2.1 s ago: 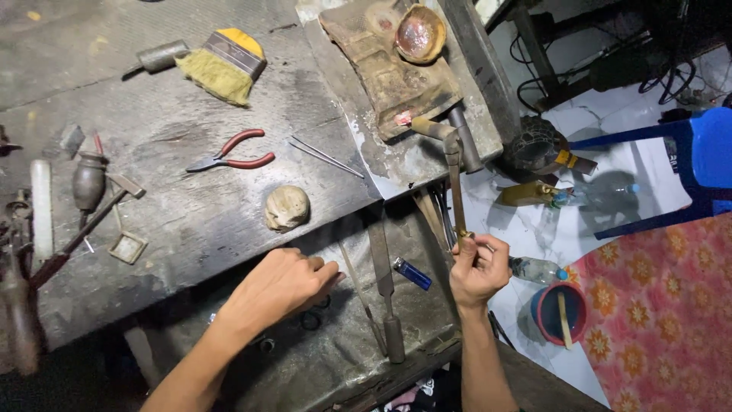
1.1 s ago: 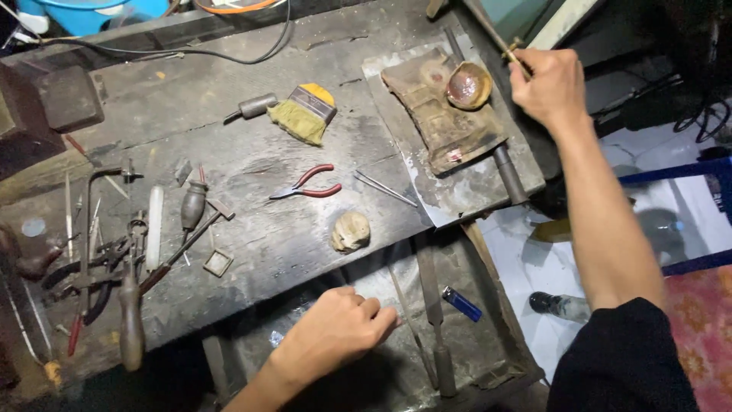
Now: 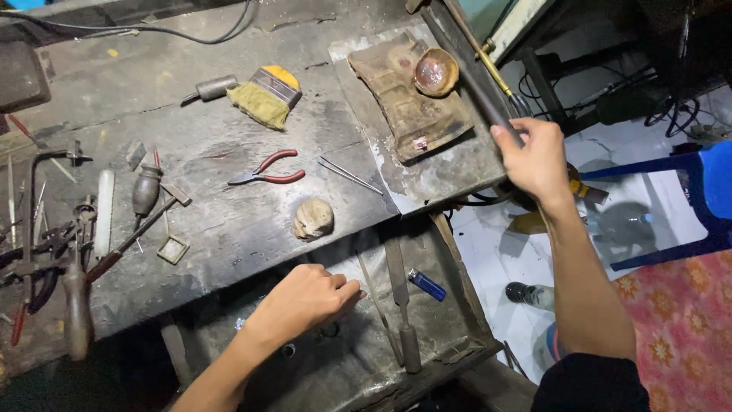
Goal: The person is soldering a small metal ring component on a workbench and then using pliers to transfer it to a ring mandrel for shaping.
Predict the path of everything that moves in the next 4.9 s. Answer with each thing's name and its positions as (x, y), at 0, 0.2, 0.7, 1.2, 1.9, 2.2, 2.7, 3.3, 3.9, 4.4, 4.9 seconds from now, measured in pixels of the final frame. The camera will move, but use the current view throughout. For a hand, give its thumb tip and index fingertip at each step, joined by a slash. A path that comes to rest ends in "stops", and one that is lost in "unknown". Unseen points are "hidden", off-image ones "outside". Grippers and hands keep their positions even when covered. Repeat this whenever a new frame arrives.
tapered steel ring mandrel: (471, 82) (482, 100) (495, 236) (473, 239) (470, 234) (472, 233) (475, 227) (450, 232) (460, 204) (448, 190) (442, 194)
small silver ring: (421, 143) (421, 143) (421, 143) (421, 143) (413, 135) (415, 134) (417, 131) (420, 130) (454, 84) (444, 129) (441, 202)
right hand: (492, 132)/(494, 131) (506, 179)/(504, 175) (528, 319)/(532, 304) (505, 315)/(510, 299) (501, 305)/(506, 289) (505, 306)/(502, 295) (515, 297)/(492, 293) (469, 296)/(452, 299) (463, 281)/(447, 282) (449, 275)/(434, 277) (447, 290)/(434, 291)

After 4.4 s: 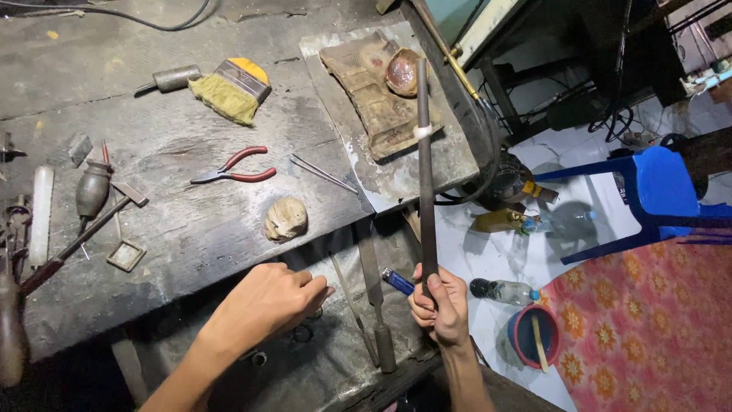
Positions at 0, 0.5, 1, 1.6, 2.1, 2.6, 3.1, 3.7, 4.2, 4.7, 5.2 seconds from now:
tapered steel ring mandrel: (427, 192) (421, 196) (393, 209) (368, 226) (349, 219) (337, 219) (331, 226) (340, 242) (346, 255) (350, 202) (242, 176)
small silver ring: (423, 132) (421, 204) (392, 203) (366, 216) (345, 193) (335, 185) (330, 188) (337, 206) (343, 221) (347, 222) (256, 188)
left hand: (315, 292)/(303, 295) (317, 292)/(306, 293) (319, 290)/(306, 294) (322, 289)/(307, 296) (308, 288)/(308, 292) (307, 286)/(306, 291) (312, 284)/(313, 289) (343, 290)/(356, 303) (360, 290)/(370, 293) (337, 303)/(348, 294) (258, 274)/(279, 284)
right hand: (429, 276)/(415, 279) (427, 291)/(415, 292) (414, 289)/(415, 311) (394, 327)/(401, 332) (376, 292)/(394, 312) (356, 267)/(381, 302) (327, 260)/(333, 301) (357, 286)/(350, 337) (363, 318)/(341, 361) (364, 354)/(346, 343) (307, 193)/(296, 182)

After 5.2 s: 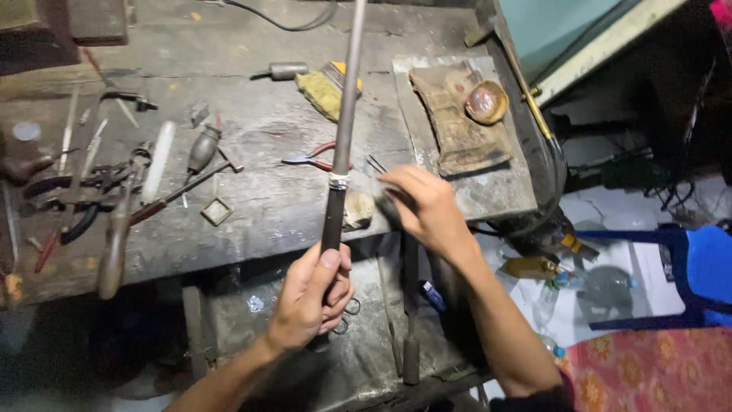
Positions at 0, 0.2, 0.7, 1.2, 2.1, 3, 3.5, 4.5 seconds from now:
tapered steel ring mandrel: (341, 166) (337, 180) (360, 183) (374, 203) (369, 224) (388, 223) (384, 221) (390, 202)
small silver ring: (339, 181) (336, 181) (356, 197) (373, 210) (373, 208) (391, 215) (387, 211) (390, 209)
red-handled pliers: (317, 158) (320, 162) (423, 166) (403, 271) (402, 255) (412, 250) (411, 247) (404, 243)
left hand: (336, 256)/(349, 270) (334, 254)/(345, 271) (347, 269)/(357, 287) (356, 276)/(368, 299) (351, 267)/(357, 302) (371, 274)/(376, 303) (375, 275)/(377, 297) (372, 273)/(369, 277)
right hand: (386, 194)/(379, 182) (336, 177)/(322, 160) (427, 177)/(410, 151) (397, 271)/(389, 258) (394, 259)/(386, 257) (406, 256)/(403, 252) (404, 252)/(402, 250) (397, 246)/(401, 246)

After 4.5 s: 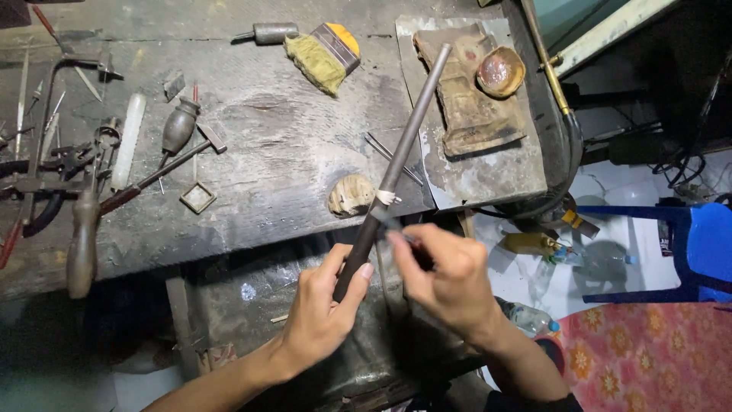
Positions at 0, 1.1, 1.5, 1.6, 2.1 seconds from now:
tapered steel ring mandrel: (388, 189) (400, 187) (398, 182) (399, 181) (403, 188)
red-handled pliers: (403, 235) (391, 250) (420, 219) (393, 251) (404, 235)
left hand: (367, 268)/(364, 271) (372, 268)/(358, 256) stops
right hand: (394, 240)/(399, 240) (390, 247)/(391, 256) (400, 238)/(409, 252) (392, 245)/(395, 252) (399, 232)/(404, 237)

